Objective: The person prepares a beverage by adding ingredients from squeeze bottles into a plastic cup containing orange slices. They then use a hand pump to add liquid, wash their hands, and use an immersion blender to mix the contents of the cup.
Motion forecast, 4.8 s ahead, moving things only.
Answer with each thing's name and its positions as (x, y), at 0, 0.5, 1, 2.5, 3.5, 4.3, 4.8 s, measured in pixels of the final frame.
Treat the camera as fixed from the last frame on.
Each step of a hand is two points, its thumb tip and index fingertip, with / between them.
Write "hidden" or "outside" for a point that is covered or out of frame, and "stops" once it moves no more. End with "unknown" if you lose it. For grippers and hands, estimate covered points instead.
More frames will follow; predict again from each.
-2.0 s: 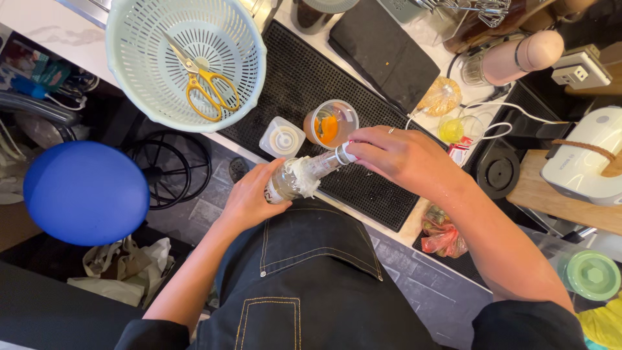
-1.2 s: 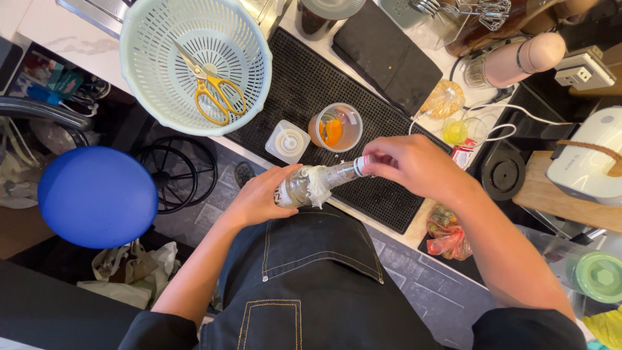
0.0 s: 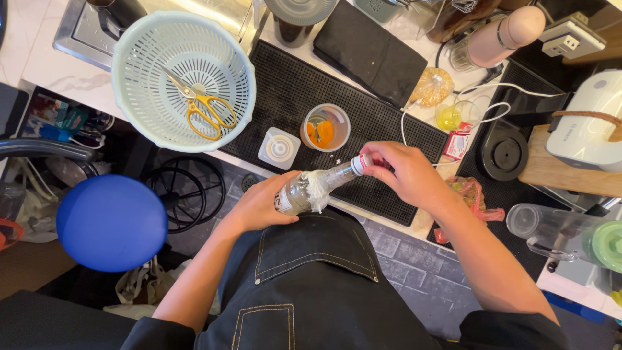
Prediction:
clear glass bottle with white and pink cap: (315, 188) (319, 191) (322, 198) (293, 232) (305, 346) hidden hidden
left hand: (294, 221)/(297, 172) (293, 221)/(301, 173) (294, 224)/(304, 177) (282, 257)/(255, 229) outside (401, 348)/(386, 347) outside
right hand: (365, 173)/(365, 152) (369, 169)/(384, 170) (376, 175)/(386, 177) (411, 211)/(381, 193) (303, 339)/(292, 328) outside outside

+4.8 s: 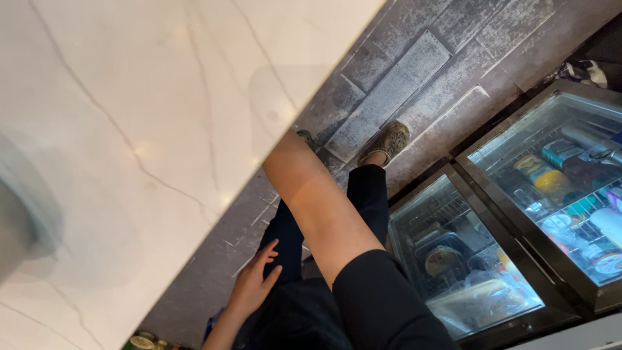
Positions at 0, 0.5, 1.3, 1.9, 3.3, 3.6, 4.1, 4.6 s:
left hand: (280, 268)/(274, 239) (336, 265)/(329, 232) (338, 289)/(340, 263) outside outside outside outside outside

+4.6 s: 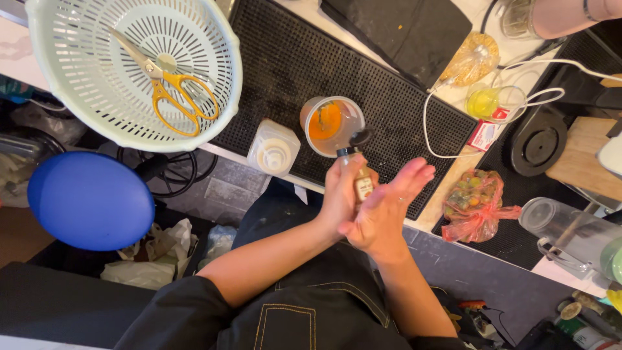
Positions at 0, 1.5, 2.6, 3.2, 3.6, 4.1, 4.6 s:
small spice jar with black flip lid: (359, 178) (364, 187) (309, 267) (300, 316) hidden hidden hidden
left hand: (357, 158)/(362, 166) (364, 164)/(367, 173) (319, 261)/(299, 260) (290, 314)/(290, 322) (290, 321)/(289, 326) (284, 322)/(280, 328) (307, 299)/(296, 296)
right hand: (348, 239)/(412, 185) (361, 268)/(428, 232) (318, 277)/(299, 265) (337, 294)/(330, 289) (345, 295)/(339, 290) (346, 285)/(341, 279) (331, 274)/(324, 269)

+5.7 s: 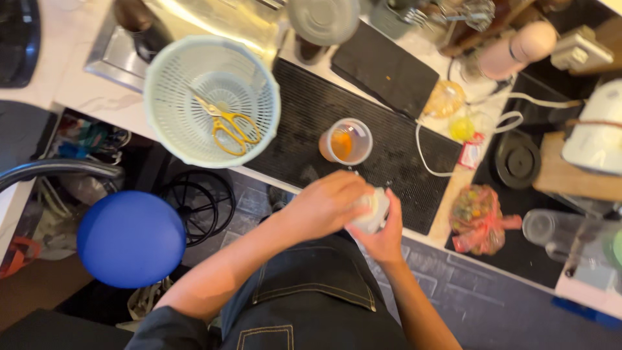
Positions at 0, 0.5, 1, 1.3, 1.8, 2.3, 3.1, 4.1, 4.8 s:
translucent white squeeze bottle: (370, 210) (414, 163) (386, 170) (400, 163) (399, 170) (400, 167) (395, 155) (394, 160) (394, 162)
left hand: (362, 213)/(368, 191) (407, 152)/(406, 135) (375, 146)/(372, 139) (374, 141)/(374, 133) (366, 151)/(365, 143) (360, 148)/(360, 141) (357, 134)/(353, 127) (358, 143)/(353, 133) (368, 141)/(367, 132)
right hand: (348, 226)/(388, 191) (379, 180)/(443, 149) (371, 189)/(408, 155) (394, 183)/(413, 150) (395, 187)/(401, 157) (398, 184)/(396, 155) (392, 174)/(392, 140) (391, 181)/(397, 146) (388, 187)/(418, 144)

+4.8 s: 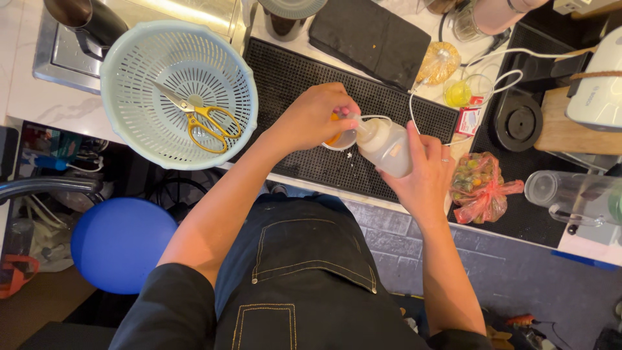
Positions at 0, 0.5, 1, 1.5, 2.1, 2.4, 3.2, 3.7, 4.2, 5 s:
translucent white squeeze bottle: (386, 147) (385, 156) (356, 270) (325, 337) hidden hidden hidden hidden hidden hidden
left hand: (356, 126)/(354, 115) (358, 141)/(355, 134) (380, 317)/(326, 277) (331, 324)/(324, 344) (308, 338)/(310, 339) (320, 319)/(314, 317) (367, 219)/(368, 209) (517, 300)/(518, 289) outside outside
right hand: (383, 172)/(411, 122) (380, 179)/(407, 128) (372, 269)/(340, 222) (357, 318)/(338, 315) (390, 300)/(378, 295) (392, 299)/(379, 293) (427, 237)/(431, 223) (482, 318)/(481, 304) (587, 314)/(580, 304) outside

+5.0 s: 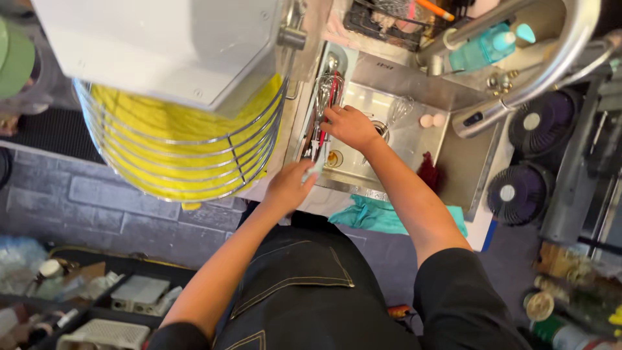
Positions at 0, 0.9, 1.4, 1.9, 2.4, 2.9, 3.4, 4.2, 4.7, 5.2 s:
wire whisk attachment with white stem: hidden (365, 171) (410, 166) (198, 215) outside outside outside outside outside outside
wire whisk attachment with white stem: hidden hidden hidden (70, 272) outside outside outside (15, 42) outside outside
left hand: (312, 178)/(309, 167) (326, 125)/(318, 119) (333, 136)/(329, 135) (59, 285)/(91, 269) outside outside outside (15, 44)/(18, 43) outside outside
right hand: (332, 130)/(329, 128) (368, 168)/(369, 161) (410, 187)/(414, 182) (200, 221)/(199, 213) outside outside outside outside outside outside

